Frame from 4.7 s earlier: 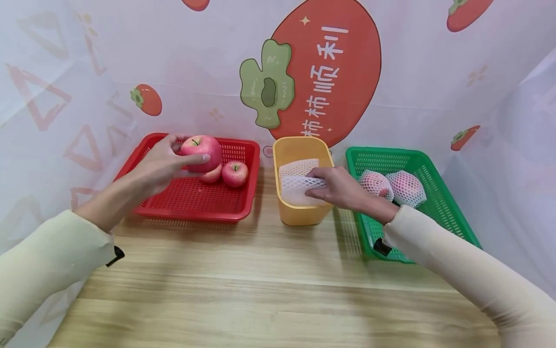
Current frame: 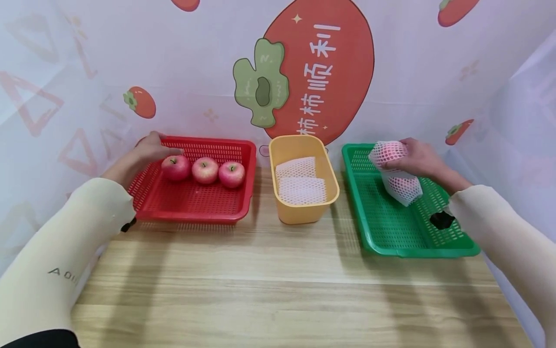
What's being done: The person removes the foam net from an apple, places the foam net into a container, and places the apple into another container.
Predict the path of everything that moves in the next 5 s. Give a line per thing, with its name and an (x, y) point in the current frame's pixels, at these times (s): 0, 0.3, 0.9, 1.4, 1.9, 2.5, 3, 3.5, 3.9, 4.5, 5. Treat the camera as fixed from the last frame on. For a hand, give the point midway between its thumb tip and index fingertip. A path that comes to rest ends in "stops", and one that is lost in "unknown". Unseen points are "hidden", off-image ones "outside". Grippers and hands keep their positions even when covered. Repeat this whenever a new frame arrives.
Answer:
red apple: (391, 155) (393, 152) (378, 162) (366, 185) (352, 216) (333, 246) (320, 253) (315, 257) (312, 255) (309, 257) (307, 260)
white foam net: (387, 155) (390, 152) (375, 163) (363, 186) (349, 216) (330, 247) (318, 254) (313, 257) (309, 256) (307, 258) (308, 260)
left hand: (169, 146) (173, 143) (200, 148) (223, 155) (236, 167) (257, 187) (273, 214) (281, 239) (285, 248) (290, 256) (295, 262)
right hand: (388, 155) (389, 153) (374, 162) (359, 188) (344, 217) (327, 246) (314, 254) (309, 256) (306, 257) (304, 259) (301, 262)

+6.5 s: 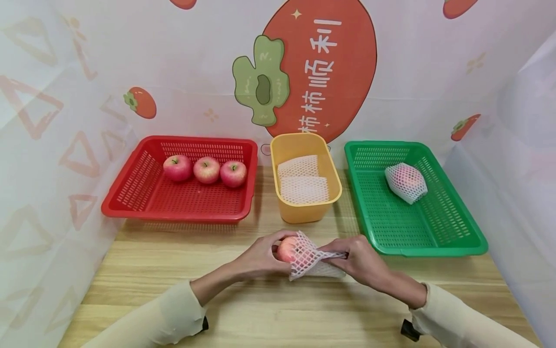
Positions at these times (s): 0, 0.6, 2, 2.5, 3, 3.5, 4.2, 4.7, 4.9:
red apple: (292, 251) (285, 250) (240, 194) (218, 177) (202, 174) (212, 181) (222, 190) (227, 194) (228, 195)
white foam net: (315, 258) (328, 249) (317, 180) (312, 181) (306, 185) (311, 181) stops
left hand: (293, 254) (289, 250) (234, 188) (214, 171) (199, 167) (208, 173) (218, 183) (223, 191) (225, 193)
right hand: (316, 258) (331, 244) (318, 175) (311, 177) (306, 183) (307, 177) (349, 152) (393, 160) (399, 173)

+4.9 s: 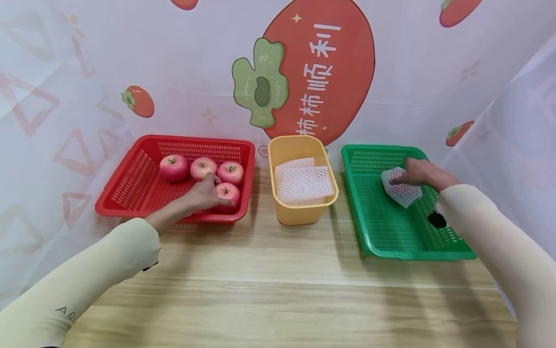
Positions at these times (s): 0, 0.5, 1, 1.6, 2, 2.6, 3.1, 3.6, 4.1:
red apple: (402, 184) (400, 183) (396, 182) (401, 179) (411, 169) (399, 163) (373, 183) (348, 216) (331, 248)
white foam net: (401, 187) (400, 187) (394, 186) (399, 183) (411, 173) (397, 167) (370, 186) (345, 218) (327, 251)
left hand: (222, 194) (221, 197) (222, 197) (219, 192) (210, 179) (217, 175) (239, 183) (255, 208) (262, 230)
right hand: (395, 177) (396, 187) (395, 181) (397, 180) (408, 170) (393, 163) (365, 183) (341, 217) (322, 248)

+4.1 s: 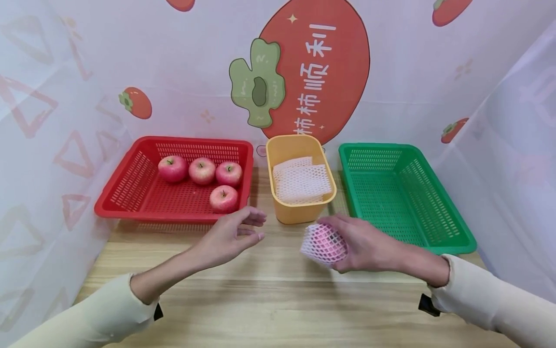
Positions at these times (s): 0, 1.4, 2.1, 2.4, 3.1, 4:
red apple: (328, 243) (302, 262) (299, 259) (293, 254) (283, 256) (250, 232)
white foam net: (325, 245) (300, 263) (300, 261) (301, 256) (309, 255) (332, 212)
left hand: (261, 228) (285, 263) (291, 261) (287, 256) (286, 257) (251, 231)
right hand: (321, 245) (299, 263) (295, 259) (300, 255) (318, 252) (341, 210)

